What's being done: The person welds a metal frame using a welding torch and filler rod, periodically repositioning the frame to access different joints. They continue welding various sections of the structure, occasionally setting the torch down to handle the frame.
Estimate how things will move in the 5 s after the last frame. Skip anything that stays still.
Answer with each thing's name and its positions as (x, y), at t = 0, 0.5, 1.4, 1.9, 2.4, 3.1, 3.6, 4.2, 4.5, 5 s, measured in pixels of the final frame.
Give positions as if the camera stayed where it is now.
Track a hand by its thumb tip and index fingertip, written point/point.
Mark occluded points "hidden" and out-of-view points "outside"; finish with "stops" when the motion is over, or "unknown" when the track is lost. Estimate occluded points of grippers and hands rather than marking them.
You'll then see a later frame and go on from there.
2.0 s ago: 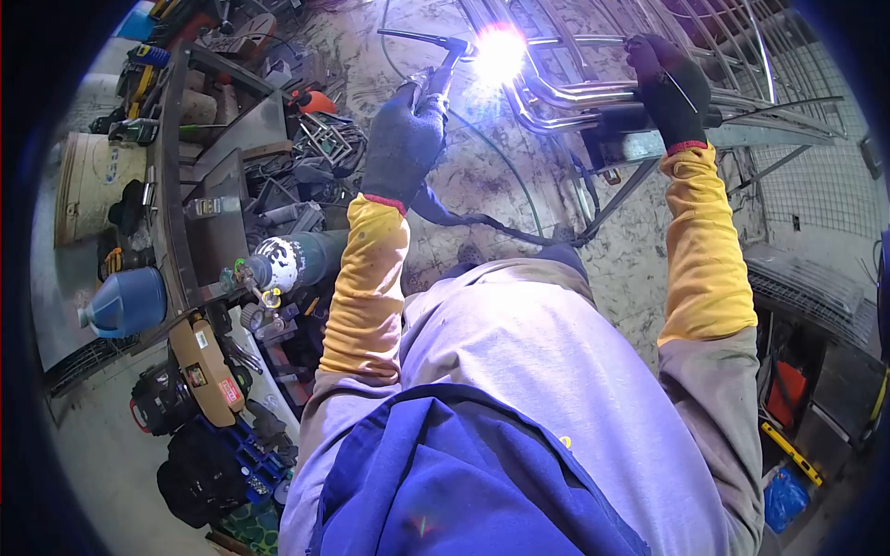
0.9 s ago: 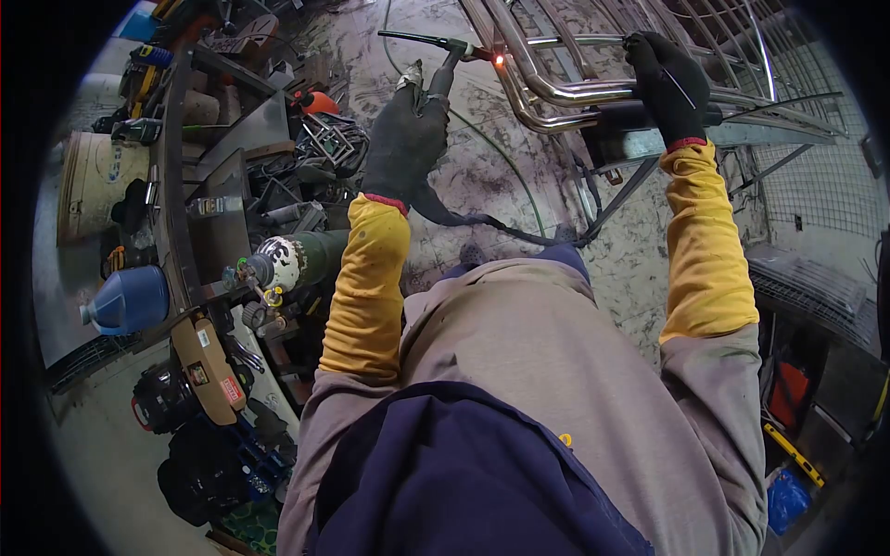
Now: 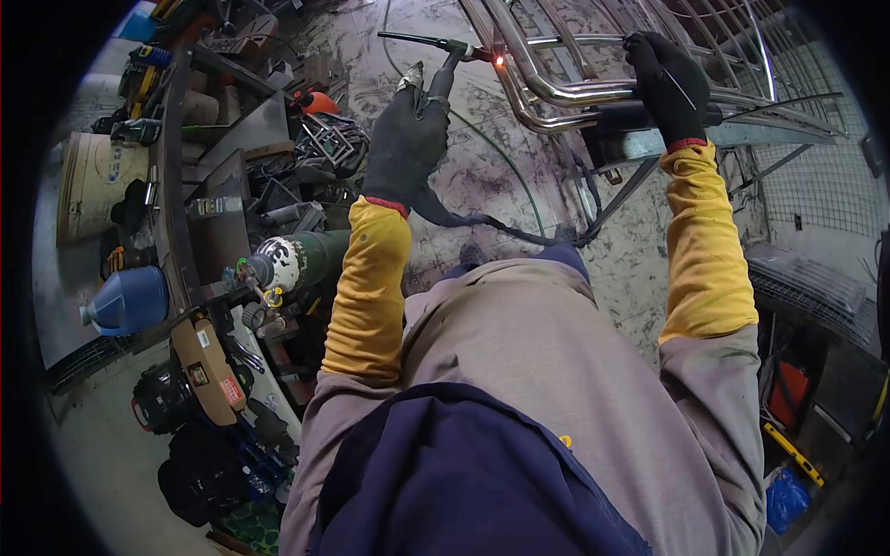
left hand: (438, 99)/(428, 101) (440, 102)/(431, 98) (433, 103)/(427, 91) (445, 105)/(436, 114) (437, 104)/(431, 93) (436, 103)/(431, 91) (445, 108)/(439, 117) (434, 105)/(434, 110) (442, 112)/(437, 118) (435, 107)/(432, 102)

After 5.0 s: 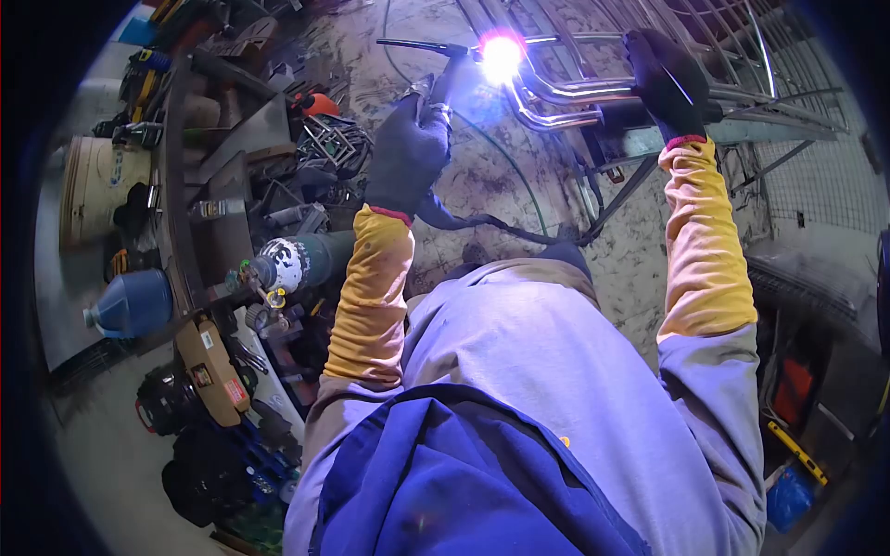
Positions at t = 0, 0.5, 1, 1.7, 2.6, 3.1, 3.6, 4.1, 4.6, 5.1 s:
TIG welding torch with sleeved cable: (442, 85) (389, 197) (427, 252) (247, 87) hidden hidden hidden hidden hidden hidden
thin metal filler rod: (676, 85) (693, 70) (712, 54) (680, 66) hidden hidden hidden hidden hidden hidden
left hand: (436, 108)/(432, 102) (390, 193)/(403, 191) (429, 249)/(443, 250) (258, 119)/(264, 104) unknown
right hand: (632, 41)/(632, 39) (620, 48)/(628, 67) (623, 52)/(627, 65) (630, 46)/(633, 58) (685, 24)/(658, 14) (660, 245)/(647, 237) (608, 210)/(599, 202) (659, 261)/(652, 251) (715, 362)/(705, 355) (617, 292)/(606, 282)

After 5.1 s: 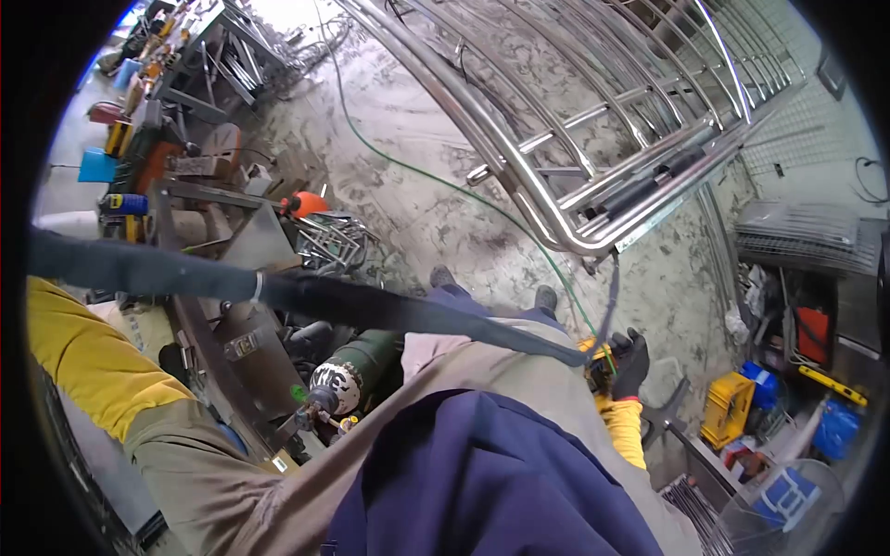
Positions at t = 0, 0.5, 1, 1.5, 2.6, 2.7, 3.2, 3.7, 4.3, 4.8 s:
TIG welding torch with sleeved cable: hidden (116, 88) (240, 28) (309, 30) (318, 23) (320, 25) (320, 21) stops
thin metal filler rod: hidden hidden outside outside outside (346, 8) (341, 19) (341, 18) (342, 19) (334, 19)
right hand: (640, 337)/(629, 329) (817, 344)/(806, 308) outside (352, 8)/(372, 8) (354, 0)/outside outside (347, 6)/(330, 5) (349, 5)/(334, 4) (350, 7)/(334, 3) (343, 10)/(326, 5)

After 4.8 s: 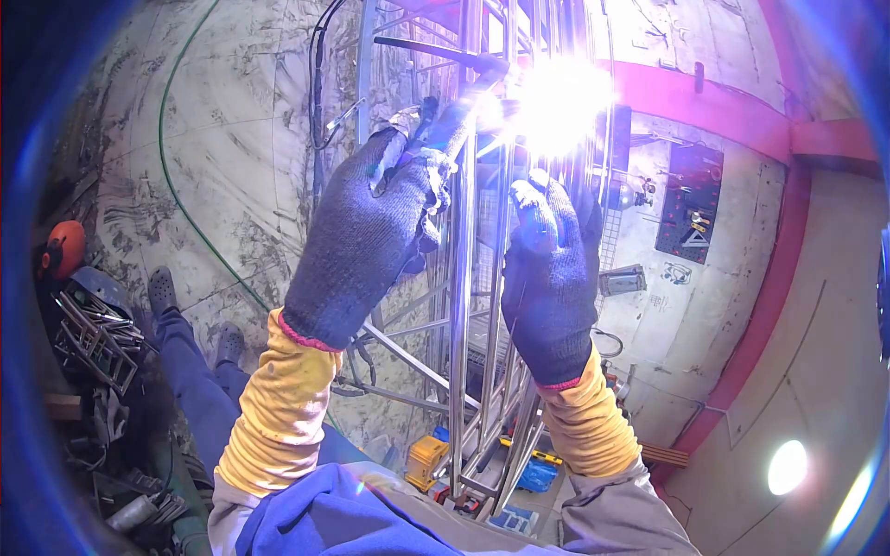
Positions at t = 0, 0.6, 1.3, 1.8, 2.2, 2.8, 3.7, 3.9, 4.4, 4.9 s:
thin metal filler rod: (519, 299) (520, 300) (540, 342) (558, 364) (539, 299) (537, 297) (536, 303) stops
left hand: (434, 156)/(434, 141) (433, 161)/(430, 160) (435, 157)/(437, 168) (440, 171)/(433, 168) (439, 160)/(432, 160) (441, 159)/(425, 154) (433, 151)/(425, 159) (430, 156)/(432, 156) (441, 153)/(431, 166) (449, 160)/(429, 156)
right hand: (515, 243)/(522, 191) (515, 247)/(521, 191) (536, 245)/(530, 211) (571, 252)/(569, 205) (526, 240)/(517, 203) (528, 234)/(521, 196) (536, 230)/(523, 193) (524, 236)/(522, 199) stops

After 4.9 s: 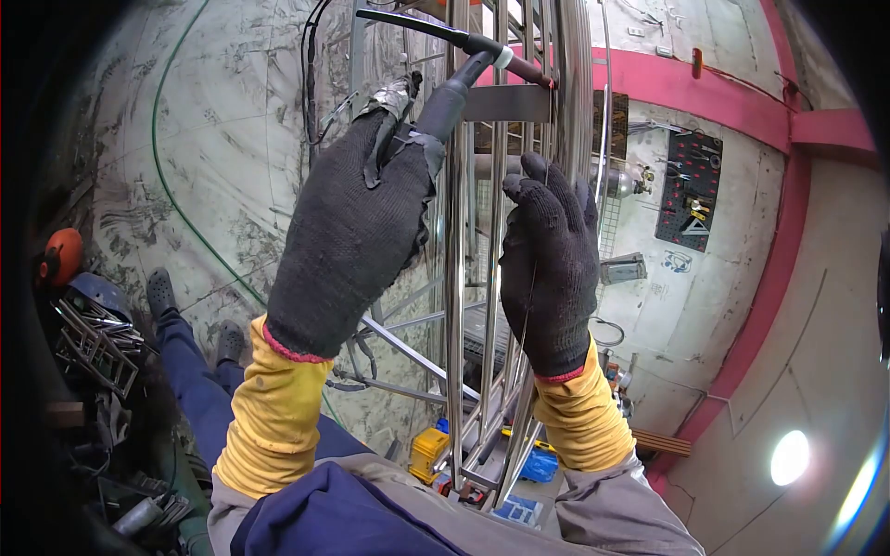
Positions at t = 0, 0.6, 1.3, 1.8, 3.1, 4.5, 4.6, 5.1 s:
TIG welding torch with sleeved cable: (444, 108) (447, 115) (448, 119) (446, 110) (456, 129) (445, 111) (444, 111) (446, 119)
thin metal filler rod: (531, 295) (609, 301) (621, 289) (619, 277) (622, 273) (620, 269) (619, 277) (622, 269)
left hand: (433, 146)/(415, 144) (428, 151)/(425, 169) (440, 163)/(422, 152) (426, 162)/(420, 131) (456, 175)/(434, 158) (427, 142)/(423, 140) (426, 140)/(426, 134) (429, 144)/(427, 147)
right hand: (519, 228)/(514, 183) (602, 220)/(594, 184) (586, 196)/(564, 173) (582, 192)/(559, 173) (584, 184)/(556, 169) (587, 185)/(557, 174) (585, 193)/(556, 185) (586, 185)/(558, 173)

